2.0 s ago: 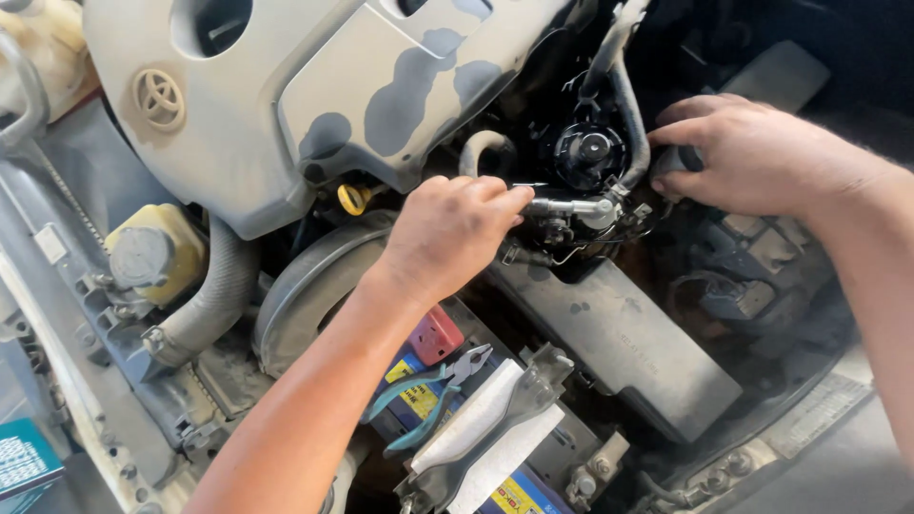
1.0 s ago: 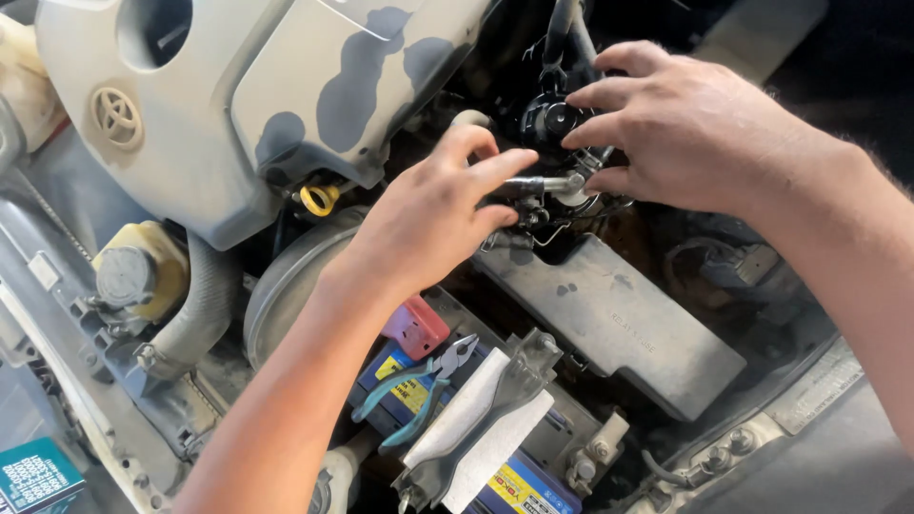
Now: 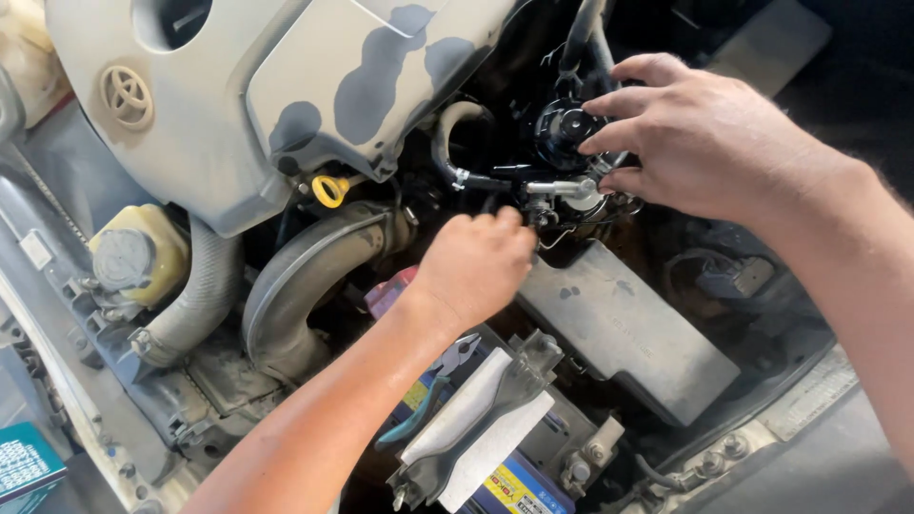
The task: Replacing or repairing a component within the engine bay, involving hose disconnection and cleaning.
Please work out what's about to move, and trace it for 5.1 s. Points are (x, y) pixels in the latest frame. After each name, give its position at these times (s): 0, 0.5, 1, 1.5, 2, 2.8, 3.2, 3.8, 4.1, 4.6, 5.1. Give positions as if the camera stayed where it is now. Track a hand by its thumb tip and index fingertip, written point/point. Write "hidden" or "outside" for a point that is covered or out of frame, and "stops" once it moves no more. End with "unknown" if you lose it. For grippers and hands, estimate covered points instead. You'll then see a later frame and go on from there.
grey rubber fuel hose: (514, 191) (523, 187) (522, 193) (535, 186) (545, 187) (547, 170) (545, 158) (554, 166) (545, 176) (529, 194) (529, 194)
curved hose with metal clamp and black end: (451, 173) (451, 138) (454, 146) (492, 150) stops
left hand: (519, 265)/(509, 255) (509, 191)/(514, 167) (511, 208)/(513, 185) (521, 192)/(515, 178) (538, 202)/(537, 184) (507, 178)/(489, 185) (498, 178)/(468, 175) (531, 178)/(502, 176) (520, 166)/(506, 171) (554, 130)/(521, 73) (543, 129)/(548, 116)
right hand: (603, 191)/(596, 146) (604, 193)/(597, 150) (610, 190)/(596, 147) (610, 179)/(592, 141) (605, 184)/(586, 145) (620, 156)/(616, 89) (607, 137)/(608, 79) (602, 139)/(600, 81) (595, 134)/(599, 75) (662, 119)/(676, 70) (716, 88)/(738, 54)

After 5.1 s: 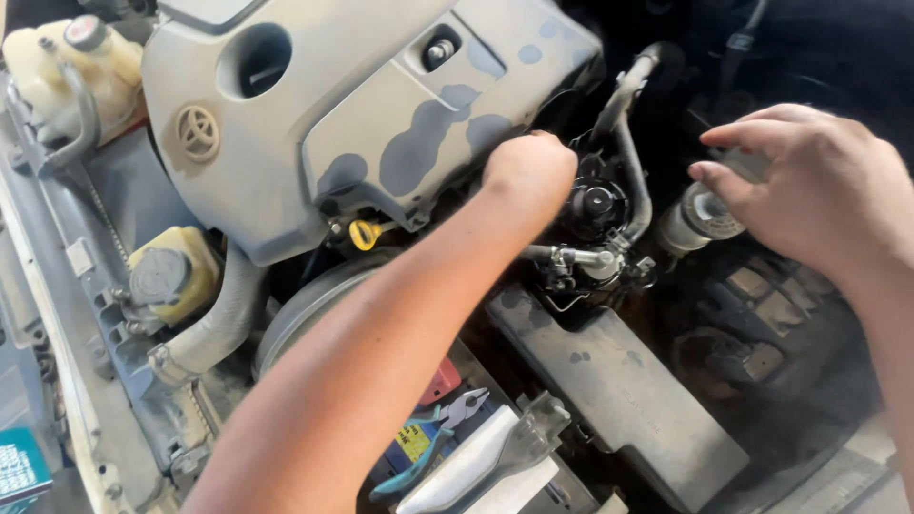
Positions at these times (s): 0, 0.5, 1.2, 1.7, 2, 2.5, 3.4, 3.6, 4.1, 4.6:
left hand: (543, 187)/(549, 176) (489, 261)/(491, 254) (523, 196)/(530, 225) (532, 176)/(540, 191) (548, 181)/(540, 193) (541, 190)/(535, 212) (539, 253)/(536, 219) (537, 240)/(536, 209) (538, 264)/(532, 214) (539, 266)/(532, 219)
right hand: (703, 166)/(722, 139) (714, 155)/(734, 130) (718, 151)/(728, 123) (710, 153)/(717, 125) (693, 156)/(704, 130) (567, 163)/(565, 170) (513, 188)/(548, 182) (510, 185)/(532, 180) (526, 232)/(548, 185) (520, 224)/(565, 184)

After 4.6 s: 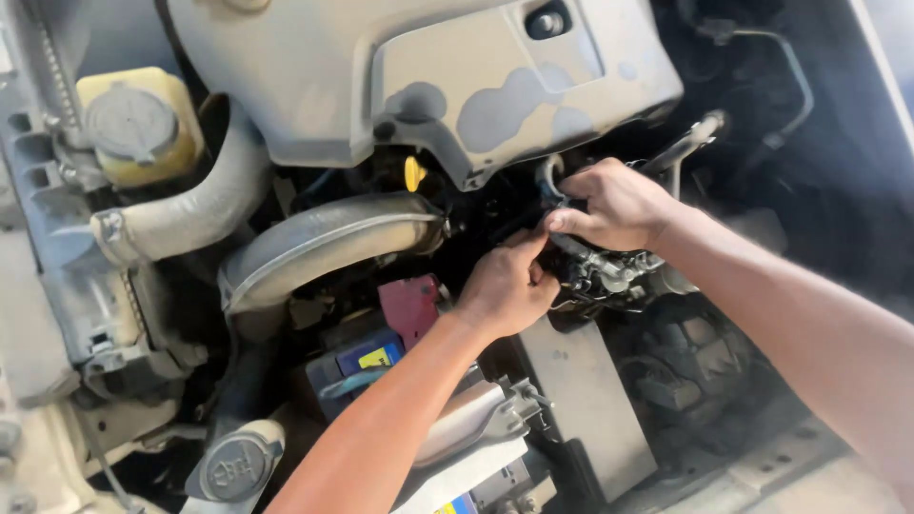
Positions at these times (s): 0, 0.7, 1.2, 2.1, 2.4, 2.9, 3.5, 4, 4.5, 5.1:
curved hose with metal clamp and black end: (551, 193) (551, 193) (551, 193) (551, 193) (551, 193) (551, 193) (551, 193) (580, 175) (577, 168) (530, 198)
left hand: (548, 276)/(551, 228) (546, 281)/(542, 224) (542, 283)/(540, 221) (544, 285)/(536, 221) (562, 282)/(552, 204) (579, 291)/(566, 216) (575, 283)/(567, 218) (566, 284)/(567, 207) (565, 284)/(561, 205) (567, 280)/(560, 211)
right hand: (545, 231)/(590, 207) (539, 232)/(576, 197) (540, 209)/(572, 196) (527, 224)/(560, 196) (571, 241)/(595, 201) (552, 211)/(600, 201) (541, 209)/(600, 206) (574, 208)/(615, 176) (576, 188)/(592, 177) (550, 214)/(578, 204)

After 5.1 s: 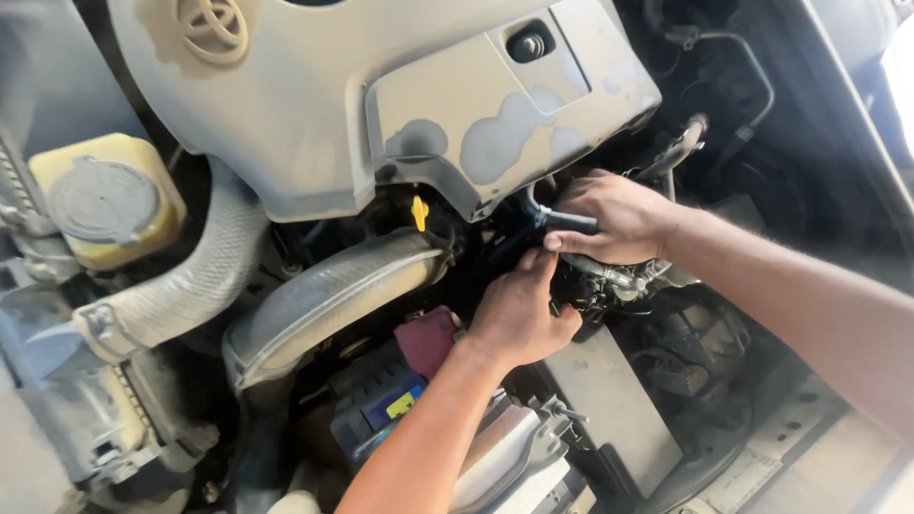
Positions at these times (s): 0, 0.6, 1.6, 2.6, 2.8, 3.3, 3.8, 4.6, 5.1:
left hand: (569, 310)/(551, 241) (564, 309)/(552, 247) (565, 318)/(533, 243) (569, 341)/(540, 257) (570, 335)/(537, 247) (568, 345)/(535, 260) (566, 337)/(547, 255) (565, 328)/(538, 241) (564, 333)/(545, 248)
right hand: (547, 247)/(567, 232) (545, 261)/(557, 231) (533, 255)/(559, 236) (545, 282)/(553, 244) (548, 275)/(556, 232) (577, 249)/(588, 245) (544, 272)/(582, 247) (556, 276)/(583, 242) (542, 262)/(590, 242)

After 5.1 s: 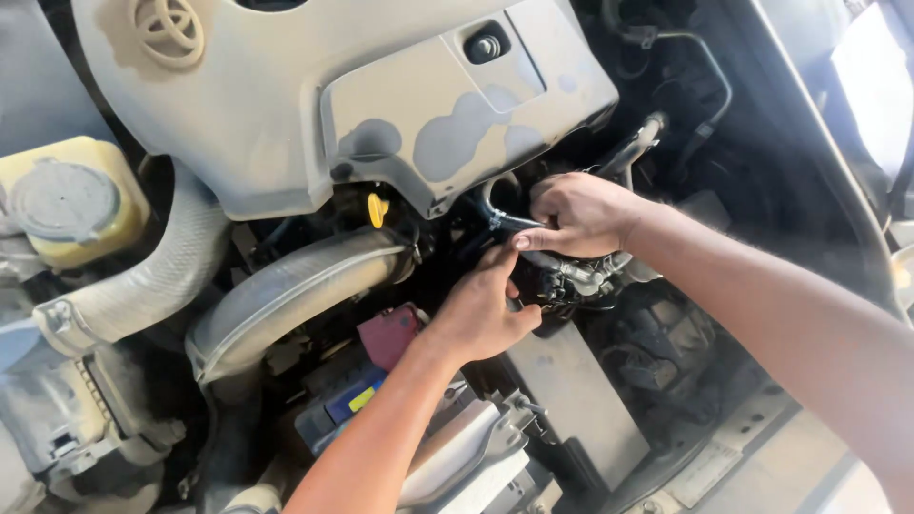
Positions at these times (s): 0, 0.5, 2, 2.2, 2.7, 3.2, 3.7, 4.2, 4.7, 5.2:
left hand: (537, 313)/(519, 233) (540, 313)/(523, 234) (535, 280)/(516, 247) (532, 285)/(522, 274) (547, 295)/(550, 283) (551, 295)/(553, 284) (546, 287)/(551, 277) (527, 300)/(516, 239) (529, 301)/(520, 241) (531, 297)/(521, 221)
right hand: (516, 246)/(563, 228) (520, 248)/(559, 226) (526, 233)/(568, 230) (569, 301)/(597, 272) (574, 291)/(601, 285) (580, 289)/(606, 286) (584, 241)/(591, 232) (516, 237)/(555, 236) (518, 246)/(563, 233) (553, 249)/(560, 221)

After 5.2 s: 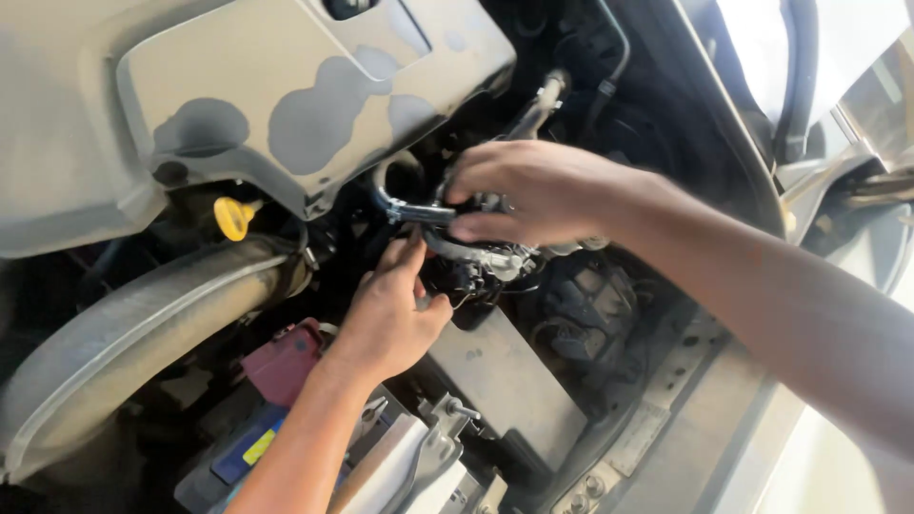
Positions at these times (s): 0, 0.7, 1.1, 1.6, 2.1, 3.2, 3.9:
left hand: (446, 298)/(421, 215) (444, 297)/(412, 220) (446, 297)/(418, 217) (446, 304)/(408, 213) (431, 311)/(397, 235) (442, 314)/(404, 225) (436, 316)/(406, 239)
right hand: (459, 243)/(463, 208) (530, 272)/(520, 258) (533, 271)/(520, 253) (434, 203)/(459, 202) (398, 228)/(442, 217) (423, 240)/(461, 208) (403, 249)/(453, 216)

